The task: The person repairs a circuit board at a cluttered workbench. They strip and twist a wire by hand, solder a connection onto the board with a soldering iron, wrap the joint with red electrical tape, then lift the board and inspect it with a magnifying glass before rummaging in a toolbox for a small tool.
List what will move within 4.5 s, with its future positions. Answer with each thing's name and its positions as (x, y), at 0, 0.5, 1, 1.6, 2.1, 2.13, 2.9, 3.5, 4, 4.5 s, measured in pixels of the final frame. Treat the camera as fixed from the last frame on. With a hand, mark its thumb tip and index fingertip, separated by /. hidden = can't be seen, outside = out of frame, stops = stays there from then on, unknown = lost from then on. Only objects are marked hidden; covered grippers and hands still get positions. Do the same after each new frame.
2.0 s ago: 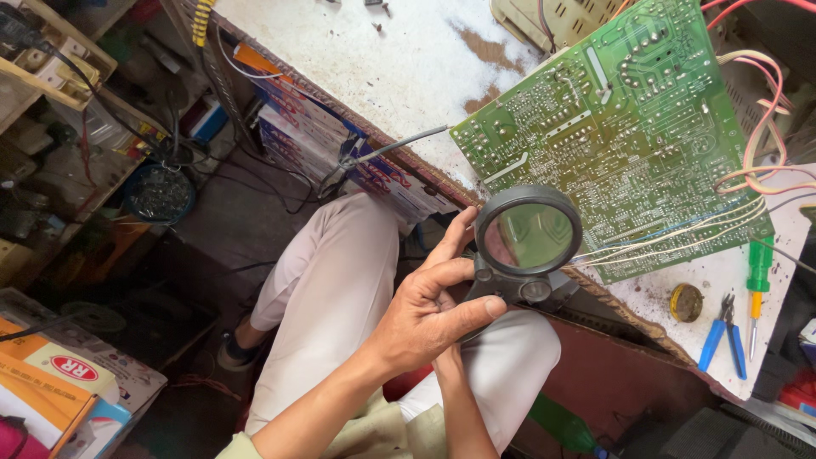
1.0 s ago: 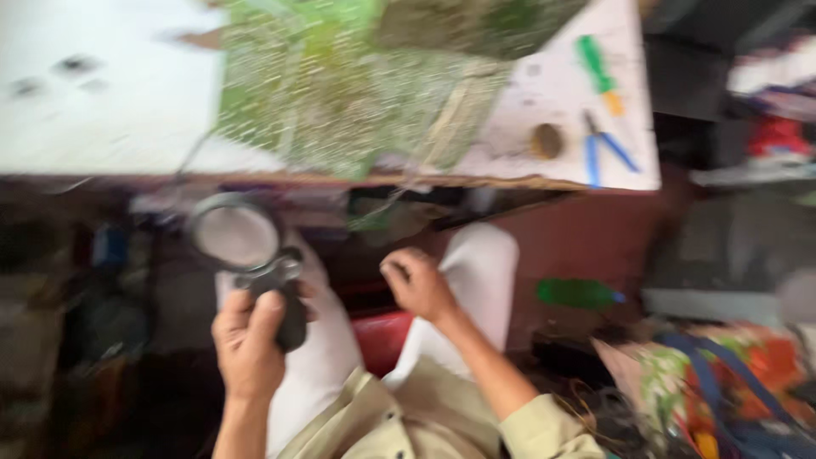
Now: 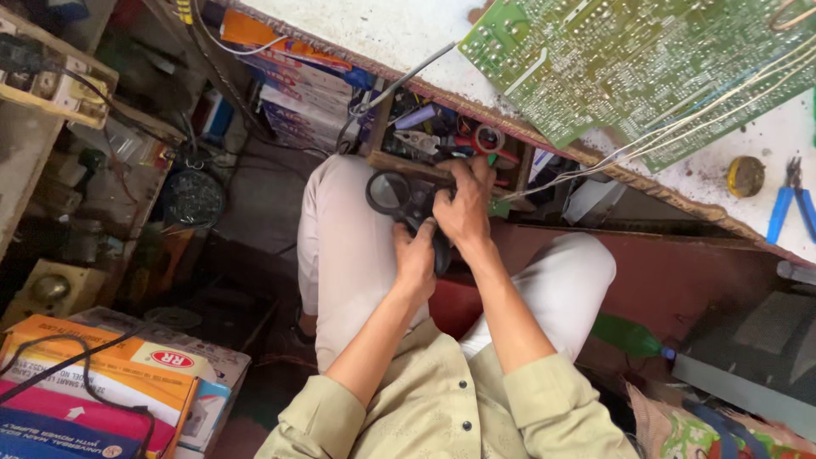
black magnifying glass: (412, 214) (404, 208) (390, 223) (398, 228) (396, 229) stops
wooden tool drawer: (449, 143) (445, 148) (445, 160) (443, 163) stops
red electrical tape roll: (490, 138) (490, 138) (490, 138) (490, 138) (490, 138) (490, 138) (473, 202) (457, 209) stops
blue-handled cutters: hidden hidden (429, 138) (429, 138) (429, 138) (429, 138) (434, 165) hidden hidden (467, 174)
left hand: (432, 215)/(420, 201) (433, 195)/(444, 189) (424, 210)/(440, 209) (426, 211)/(434, 208) stops
right hand: (447, 189)/(441, 164) (438, 203)/(438, 169) (432, 229)/(430, 199) (462, 248)/(470, 225) (502, 173)/(501, 161) (500, 162)/(499, 148) (465, 206)/(480, 178) (486, 141)/(485, 126) (453, 136)/(459, 115) (453, 224)/(455, 188)

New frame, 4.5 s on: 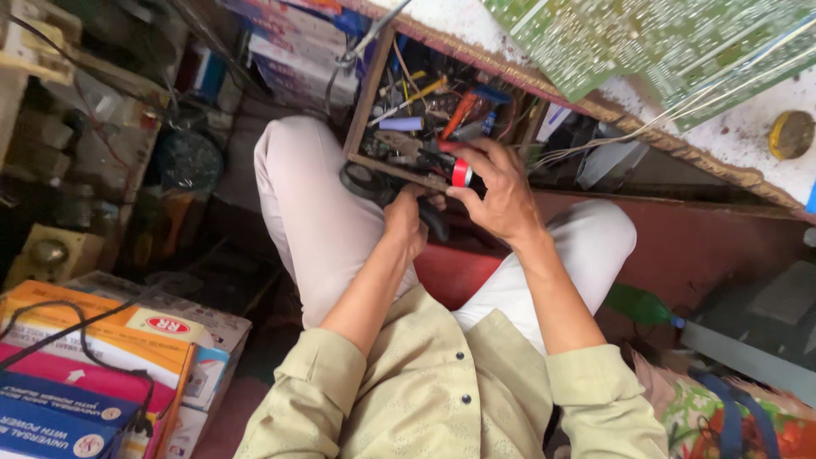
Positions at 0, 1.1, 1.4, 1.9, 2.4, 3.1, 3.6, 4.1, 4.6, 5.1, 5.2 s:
black magnifying glass: (388, 193) (383, 216) stops
wooden tool drawer: (440, 124) (441, 140) (440, 135) stops
red electrical tape roll: (463, 173) (478, 162) (460, 160) hidden hidden (462, 168) stops
thin yellow screwdriver: (417, 96) (417, 96) (417, 96) (417, 96) (375, 162) hidden hidden (397, 137) stops
left hand: (424, 181)/(433, 178) (414, 196)/(425, 194) (414, 201)/(424, 197) (414, 199)/(422, 195) (410, 200)/(421, 197) (409, 197)/(415, 188) (414, 196)/(421, 188) (416, 201)/(423, 192) (418, 196)/(429, 193) (413, 195)/(423, 192) (414, 195)/(422, 192)
right hand: (453, 190)/(455, 149) (464, 176)/(490, 142) (448, 173)/(464, 147) (393, 135)/(404, 135) (412, 150)/(413, 140) (372, 143)/(385, 136) (384, 139)/(390, 136) (398, 113)/(405, 116) (460, 79)/(462, 80) (474, 102)/(471, 80) (470, 104)/(471, 95)

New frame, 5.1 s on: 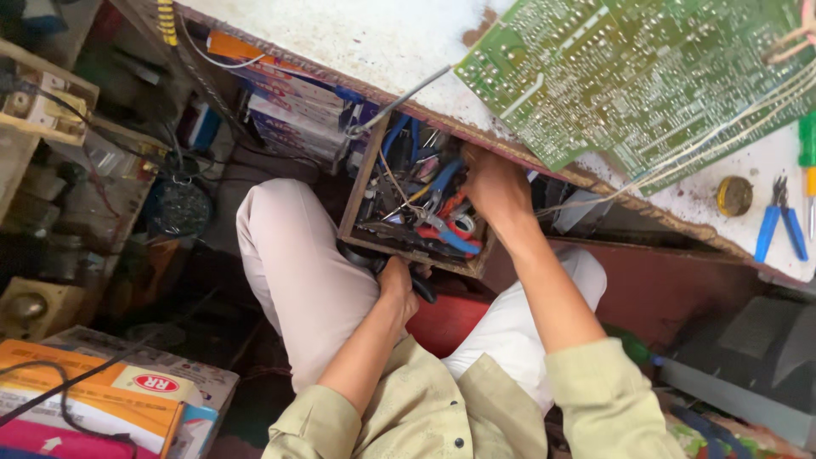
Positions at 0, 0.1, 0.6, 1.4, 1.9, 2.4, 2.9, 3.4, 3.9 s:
black magnifying glass: (380, 264) (380, 265) (377, 265) (379, 264) (386, 264) (399, 239) (444, 187) (425, 299) (511, 233)
wooden tool drawer: (427, 194) (427, 194) (427, 194) (427, 194) (439, 192) (442, 176) hidden hidden hidden
metal tweezers: hidden hidden hidden (445, 180) (473, 202) (504, 213) (547, 301) (575, 291) (667, 248)
left hand: (407, 245)/(417, 243) (408, 245)/(415, 243) (405, 246)/(414, 243) (410, 246)/(419, 245) (426, 246)/(435, 239) (438, 223)/(448, 210) (452, 147)/(460, 146) (445, 332)/(422, 282) (506, 261)/(498, 254)
right hand: (464, 164)/(461, 145) (461, 167)/(461, 158) (422, 109)/(431, 87) (464, 196)/(457, 189) (475, 206)/(473, 195) (509, 209)/(510, 195) (602, 324)/(566, 303) (597, 272)/(576, 279) (677, 259)/(689, 241)

